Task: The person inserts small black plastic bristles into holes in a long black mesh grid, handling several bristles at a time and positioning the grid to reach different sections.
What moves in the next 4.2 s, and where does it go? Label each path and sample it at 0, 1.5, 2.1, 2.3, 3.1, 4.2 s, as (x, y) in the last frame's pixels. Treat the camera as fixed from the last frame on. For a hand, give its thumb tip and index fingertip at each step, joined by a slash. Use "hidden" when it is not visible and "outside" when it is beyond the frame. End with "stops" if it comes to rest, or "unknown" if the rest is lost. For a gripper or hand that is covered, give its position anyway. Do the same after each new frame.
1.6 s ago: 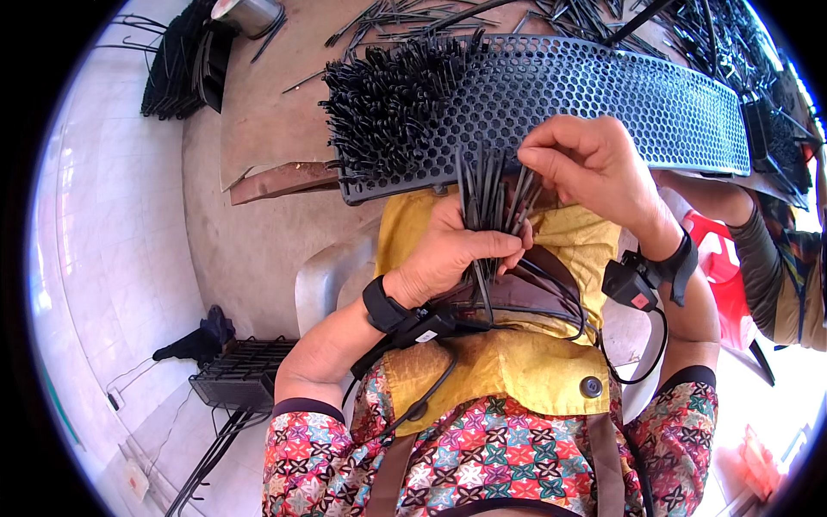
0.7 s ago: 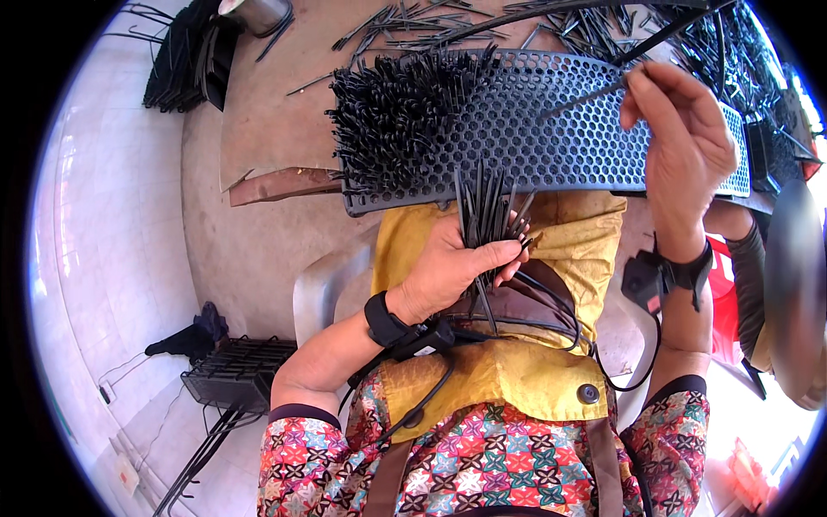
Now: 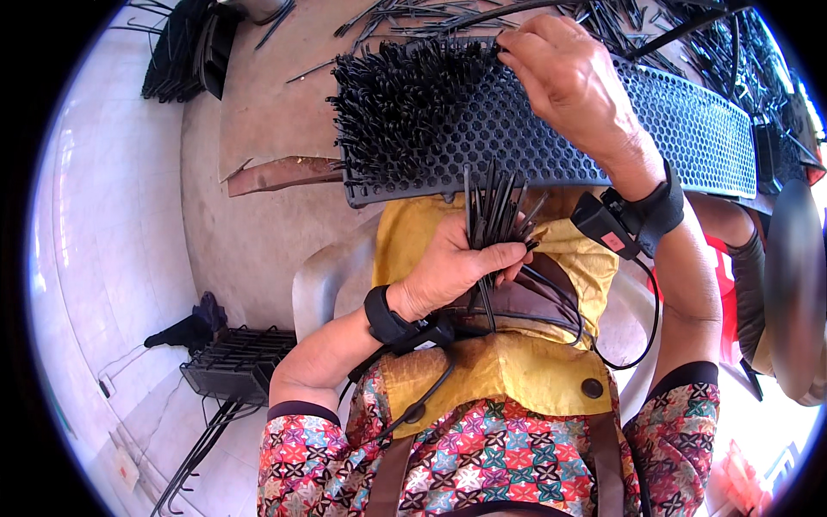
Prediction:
bunch of black plastic bristles: (491, 226) (477, 237) (484, 239) (490, 238) (499, 240) (512, 240)
black plastic bristle: hidden hidden (606, 130) (600, 67) (528, 42) hidden
left hand: (522, 248)/(526, 237) (506, 253)/(515, 237) (516, 252)/(515, 244) (518, 254)/(518, 251) (527, 263)/(517, 273) (536, 263)/(526, 257)
right hand: (515, 55)/(505, 37) (528, 234)/(537, 228) (639, 114)/(648, 115) (634, 57)/(649, 61) (528, 25)/(545, 16) (545, 223)/(555, 205)

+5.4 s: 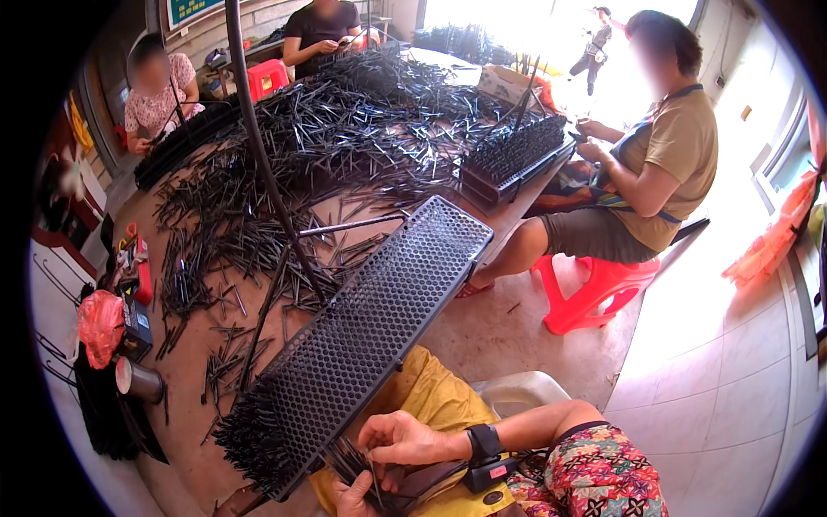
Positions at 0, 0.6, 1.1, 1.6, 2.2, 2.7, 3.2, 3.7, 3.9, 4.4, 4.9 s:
long black mesh grid rack: (364, 330) (364, 330) (364, 330) (364, 330) (364, 330) (372, 342) (344, 354) (323, 363) (321, 370) (308, 380) (308, 380)
bunch of black plastic bristles: (354, 468) (383, 478) (375, 471) (381, 473) (359, 468) (332, 462) (271, 480) (287, 501) (291, 476) (302, 483) (313, 480)
black plastic bristle: (373, 473) (372, 423) (333, 397) (269, 378) hidden hidden hidden hidden hidden hidden hidden
left hand: (373, 474)/(366, 457) (403, 482)/(410, 484) (383, 472)/(394, 460) (409, 492)/(392, 454) (384, 475)/(373, 451) (357, 460)/(348, 446) (298, 480)/(289, 467) (311, 500)/(298, 482) (309, 483)/(293, 455) (325, 488)/(304, 451) (338, 487)/(322, 457)
right hand: (371, 456)/(361, 448) (372, 401)/(363, 390) (344, 364)/(340, 352) (276, 356)/(267, 345) (315, 342)/(298, 332) (472, 225)/(477, 226) (463, 265)/(471, 266) (436, 289)/(441, 270) (365, 385)/(358, 375) (339, 459)/(322, 432) (340, 455)/(329, 446)

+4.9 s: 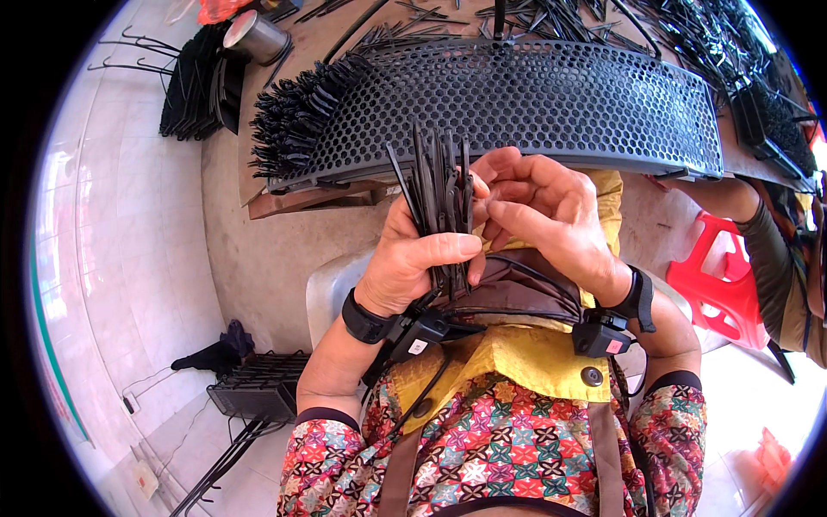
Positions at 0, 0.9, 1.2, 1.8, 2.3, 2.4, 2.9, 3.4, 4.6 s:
long black mesh grid rack: (504, 103) (504, 103) (521, 94) (509, 103) (510, 107) (495, 94) stops
bunch of black plastic bristles: (442, 213) (392, 220) (362, 203) (391, 210) (455, 225) (461, 222) (444, 233) (409, 261) (380, 254)
black plastic bristle: hidden hidden hidden hidden hidden hidden hidden (447, 245) (373, 70)
left hand: (474, 245)/(479, 191) (421, 239)/(420, 195) (391, 211)/(383, 176) (419, 222)/(412, 193) (485, 227)/(478, 199) (494, 225)/(489, 200) (483, 242)/(484, 237) (440, 267)/(445, 247) (404, 258)/(399, 242)
right hand: (499, 206)/(489, 185) (502, 222)/(489, 189) (514, 181)/(516, 142) (567, 168)/(562, 137) (560, 193)/(565, 174) (548, 200)/(549, 180) (479, 230)/(474, 215) (457, 248)/(455, 239) (381, 39)/(381, 25)

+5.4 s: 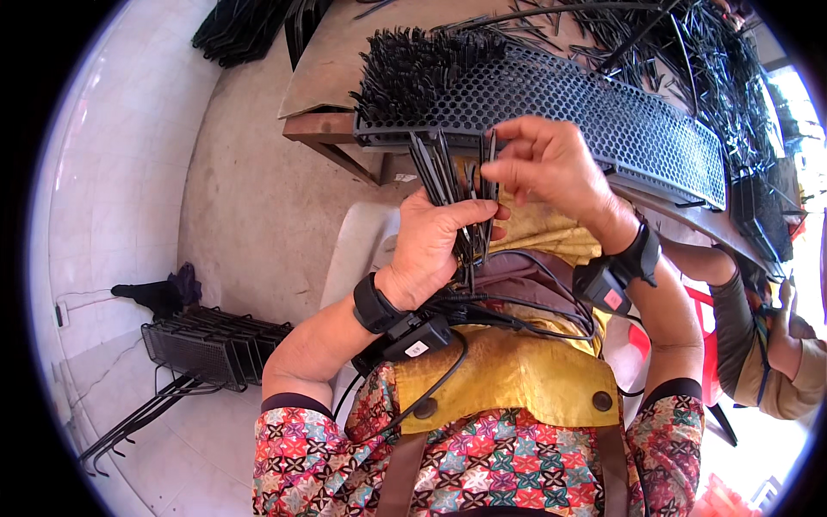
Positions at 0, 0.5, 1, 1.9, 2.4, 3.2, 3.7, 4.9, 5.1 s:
bunch of black plastic bristles: (459, 196) (465, 196) (457, 198) (467, 200) (462, 199) (464, 199) (454, 190) (444, 180) (442, 176)
black plastic bristle: (491, 168) (508, 227) (499, 19) hidden hidden hidden hidden hidden hidden
black plastic bristle: hidden hidden hidden (510, 218) (517, 175) (515, 201) (491, 22) hidden hidden
left hand: (493, 206)/(490, 186) (491, 209)/(490, 191) (491, 202)/(484, 188) (506, 209)/(504, 195) (482, 179)/(498, 181) (496, 203)/(493, 185) (484, 189)/(484, 175) (474, 180)/(471, 164) (472, 181)/(467, 164)
right hand: (491, 160)/(494, 146) (513, 187)/(519, 184) (537, 14)/(544, 6) (510, 175)/(515, 174) (524, 252)/(521, 223) (522, 167)/(530, 146) (516, 26)/(532, 13) (525, 30)/(533, 19) (517, 29)/(523, 15)

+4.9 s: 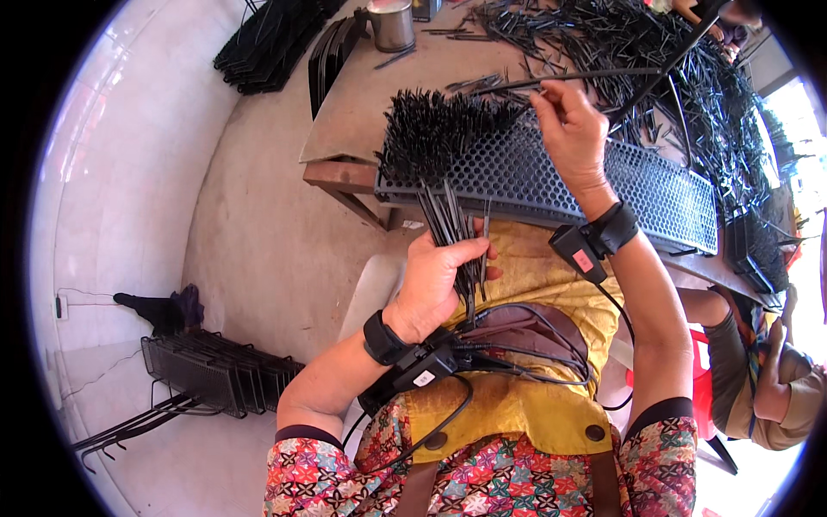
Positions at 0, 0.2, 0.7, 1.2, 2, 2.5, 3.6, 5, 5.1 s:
bunch of black plastic bristles: (456, 239) (455, 236) (453, 237) (457, 241) (453, 240) (448, 238) (473, 249) (472, 260) (467, 253)
black plastic bristle: (505, 88) (499, 87) (498, 114) hidden hidden hidden hidden hidden hidden
black plastic bristle: hidden hidden hidden (498, 223) (491, 101) hidden hidden hidden hidden
black plastic bristle: hidden hidden hidden hidden hidden (482, 252) (529, 247) (528, 113) (520, 116)
left hand: (484, 241)/(481, 225) (482, 242)/(478, 225) (482, 242)/(477, 227) (486, 243)/(485, 226) (484, 243)/(478, 225) (481, 238)/(476, 220) (499, 267)/(501, 251) (498, 268)/(500, 265) (492, 259)/(495, 254)
right hand: (535, 98)/(544, 86) (528, 97)/(534, 83) (507, 122)/(507, 110) (507, 185)/(510, 177) (498, 110)/(502, 101) (487, 228)/(485, 194) (555, 259)/(549, 242) (546, 96)/(551, 87) (537, 96)/(542, 85)

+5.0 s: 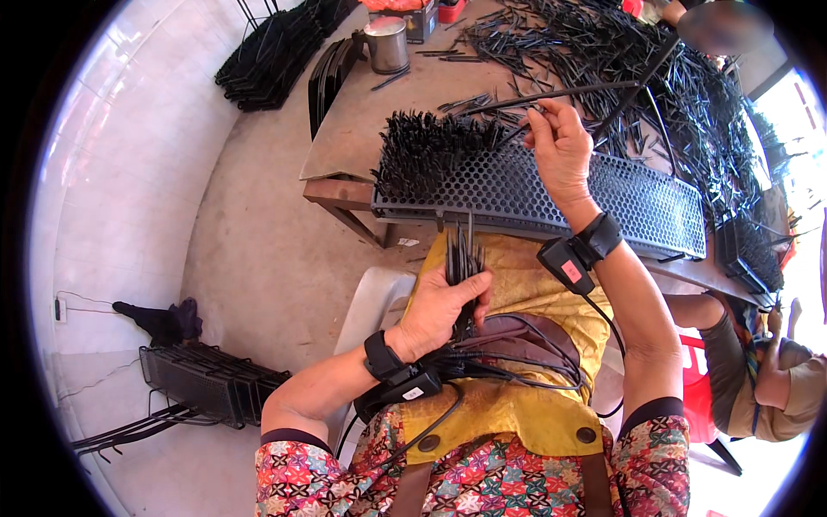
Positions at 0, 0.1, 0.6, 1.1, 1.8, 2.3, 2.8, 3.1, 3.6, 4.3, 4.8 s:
bunch of black plastic bristles: (463, 271) (458, 265) (450, 263) (445, 261) (445, 261) (439, 260) (436, 257) (442, 261) (452, 262) (446, 266) (444, 267)
black plastic bristle: (514, 132) (507, 135) (493, 129) hidden hidden hidden hidden hidden hidden hidden hidden
black plastic bristle: hidden hidden hidden hidden (501, 146) (469, 147) hidden hidden hidden hidden hidden
black plastic bristle: hidden hidden hidden hidden hidden hidden (501, 186) (494, 145) hidden hidden hidden
black plastic bristle: hidden hidden hidden hidden hidden hidden hidden hidden hidden (512, 210) (477, 246)
left hand: (487, 278)/(490, 276) (481, 270)/(485, 265) (474, 268)/(477, 259) (473, 265)/(468, 260) (467, 263)/(470, 254) (465, 265)/(462, 251) (458, 258)/(464, 248) (461, 261)/(467, 245) (471, 264)/(474, 254) (463, 257)/(474, 257) (473, 267)/(474, 259)
right hand: (531, 115)/(535, 106) (522, 115)/(527, 105) (499, 120)/(504, 102) (490, 167)/(492, 145) (523, 128)/(528, 121) (480, 162)/(479, 147) (521, 168)/(523, 159) (511, 129)/(511, 121) (473, 222)/(473, 196) (528, 193)/(541, 169) (494, 340)/(478, 319)

